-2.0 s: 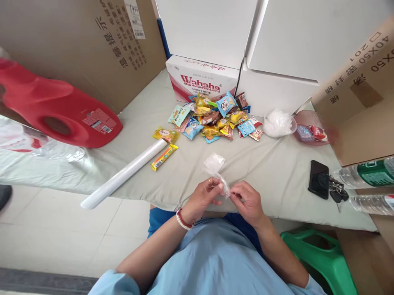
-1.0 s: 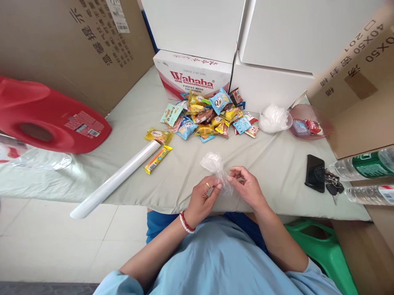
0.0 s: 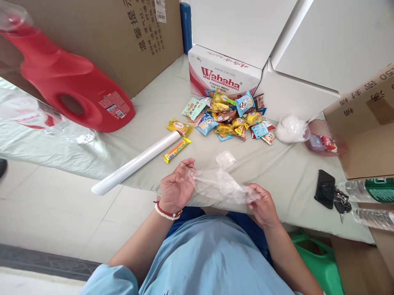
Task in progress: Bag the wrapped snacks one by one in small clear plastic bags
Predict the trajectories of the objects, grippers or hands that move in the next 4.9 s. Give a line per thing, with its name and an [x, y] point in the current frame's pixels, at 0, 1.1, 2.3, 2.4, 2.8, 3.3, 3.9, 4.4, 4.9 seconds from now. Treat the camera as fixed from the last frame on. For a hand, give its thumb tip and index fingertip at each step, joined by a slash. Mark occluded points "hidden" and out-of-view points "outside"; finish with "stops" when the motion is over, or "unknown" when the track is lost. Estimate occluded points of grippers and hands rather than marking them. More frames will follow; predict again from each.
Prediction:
clear plastic bag: [222, 185] [210, 171] [219, 185] [219, 182] [219, 186] [229, 181] [229, 181] [230, 186] [231, 185]
brown wrapped chocolate snack: [226, 116] [226, 116] [226, 116] [226, 116] [226, 116] [226, 116] [218, 110] [224, 175] [223, 175]
left hand: [186, 177]/[191, 162] [195, 181]/[191, 184] [208, 164]/[210, 179] [199, 161]/[205, 177] [188, 171]/[188, 167] [212, 178]/[215, 165] [213, 179]/[216, 166] [211, 178]/[215, 165] [214, 184]/[215, 165]
right hand: [248, 190]/[244, 191] [230, 164]/[233, 177] [234, 176]/[234, 172] [240, 170]/[238, 171] [250, 176]/[249, 177] [263, 173]/[260, 173] [230, 114]/[229, 114] [222, 162]/[218, 161] [252, 116]/[256, 111]

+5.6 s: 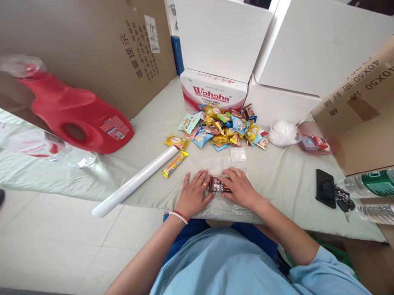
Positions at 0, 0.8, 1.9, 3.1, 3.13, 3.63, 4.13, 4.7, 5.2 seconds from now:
clear plastic bag: [225, 199] [222, 197] [225, 180] [226, 180] [226, 180] [228, 181] [213, 183] [235, 172] [330, 130]
brown wrapped chocolate snack: [219, 188] [217, 188] [221, 184] [223, 184] [225, 183] [227, 183] [212, 186] [229, 175] [329, 133]
brown wrapped chocolate snack: [219, 184] [217, 184] [221, 181] [223, 182] [225, 181] [227, 181] [213, 183] [231, 173] [328, 130]
left hand: [213, 192]/[213, 176] [215, 195]/[210, 171] [194, 180]/[191, 172] [217, 185]/[224, 185] [218, 187]/[225, 187] [221, 193]/[230, 187] [202, 187]/[208, 185] [196, 184]/[197, 183] [196, 184]/[199, 182]
right hand: [224, 192]/[218, 180] [221, 192]/[216, 177] [230, 159]/[227, 153] [229, 192]/[218, 191] [232, 188]/[221, 186] [235, 174]/[235, 176] [209, 193]/[213, 181] [235, 180]/[231, 174] [339, 123]/[338, 126]

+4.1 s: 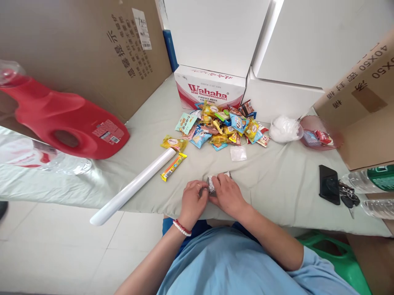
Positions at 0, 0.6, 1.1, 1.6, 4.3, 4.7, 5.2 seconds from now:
clear plastic bag: [213, 184] [230, 174] [330, 125] hidden hidden [312, 126] [312, 126]
clear plastic bag: [238, 153] [238, 153] [238, 153] [238, 153] [205, 194] [229, 181] [234, 181]
brown wrapped chocolate snack: [212, 187] [229, 176] [331, 126] hidden hidden hidden hidden
brown wrapped chocolate snack: [212, 184] [231, 173] [330, 124] hidden hidden hidden hidden
left hand: [202, 189]/[207, 187] [195, 187]/[197, 185] [196, 186]/[198, 184] [194, 187]/[198, 185] [202, 192]/[203, 189] [227, 184]/[223, 179] [212, 185]/[209, 186]
right hand: [210, 195]/[213, 183] [236, 181]/[231, 175] [342, 116]/[341, 119] unknown

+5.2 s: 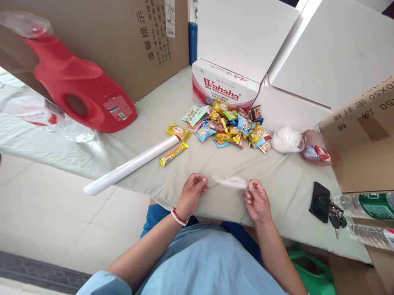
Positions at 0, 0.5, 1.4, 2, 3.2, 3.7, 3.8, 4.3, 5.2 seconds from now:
clear plastic bag: [230, 181] [230, 190] [226, 187] [220, 189] [220, 176] [209, 175] [212, 176] [218, 180] [222, 190]
left hand: [208, 179]/[205, 180] [223, 187]/[222, 189] [221, 172]/[215, 177] [216, 175]/[210, 180] [194, 153]/[187, 155] [228, 184]/[223, 186] [230, 184]/[227, 187] [197, 178]/[192, 170] [208, 176]/[211, 165]
right hand: [249, 184]/[250, 186] [244, 184]/[242, 185] [244, 180]/[246, 173] [229, 187]/[229, 180] [263, 190]/[261, 193] [227, 201]/[229, 191] [233, 187]/[236, 174] [252, 188]/[249, 192] [227, 227]/[217, 216]

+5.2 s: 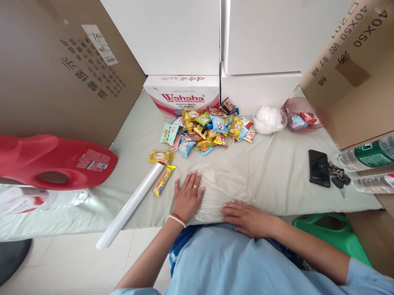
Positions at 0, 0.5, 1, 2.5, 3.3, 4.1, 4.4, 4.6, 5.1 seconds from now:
clear plastic bag: [222, 193] [226, 192] [217, 186] [217, 195] [218, 202] [216, 192] stops
light blue snack packet: [242, 133] hidden hidden [220, 173] [212, 192] [212, 192] [212, 192] [217, 196] [217, 186]
blue snack packet: [207, 151] [207, 151] [207, 151] [207, 151] [204, 147] [220, 185] [224, 186] [219, 190] [221, 182]
yellow snack packet: [236, 127] [236, 127] [236, 128] [242, 137] stops
left hand: [202, 187]/[202, 175] [201, 198]/[203, 185] [202, 203]/[196, 188] [195, 211]/[195, 210] [193, 211]/[196, 196] [192, 209]/[193, 197] [192, 212]/[193, 198] [192, 213]/[191, 198] [193, 214]/[194, 200]
right hand: [234, 228]/[222, 222] [221, 139]/[217, 125] [237, 131]/[231, 129] [226, 178]/[219, 169] [198, 151]/[208, 142] [227, 192]/[221, 184] [225, 181]/[222, 180] [220, 192]/[216, 177] [221, 191]/[214, 172]

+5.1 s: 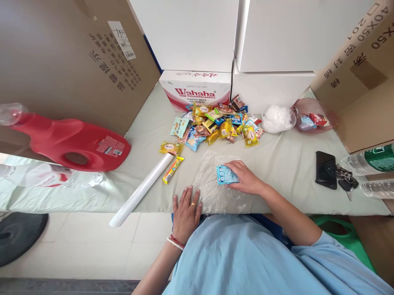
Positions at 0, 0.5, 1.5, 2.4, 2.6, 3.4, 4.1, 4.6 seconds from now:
clear plastic bag: [223, 185] [219, 184] [221, 172] [223, 177] [223, 177] [231, 180] [217, 179] [217, 183]
light blue snack packet: [225, 176] [218, 181] [212, 177] [224, 182] [224, 182] [226, 183] [219, 182] [220, 181]
blue snack packet: [227, 175] [220, 180] [212, 175] [225, 180] [225, 180] [228, 181] [219, 180] [221, 179]
left hand: [199, 204]/[200, 190] [195, 211]/[199, 195] [195, 192]/[200, 192] [202, 166]/[201, 166] [186, 166]/[186, 161] [217, 173]/[225, 173] [214, 171]/[214, 167] [195, 175]/[199, 179]
right hand: [227, 183]/[222, 165] [221, 197]/[220, 172] [214, 180]/[210, 171] [240, 178]/[238, 176] [241, 173]/[235, 171] [225, 158]/[222, 147] [224, 183]/[215, 174] [218, 188]/[220, 189]

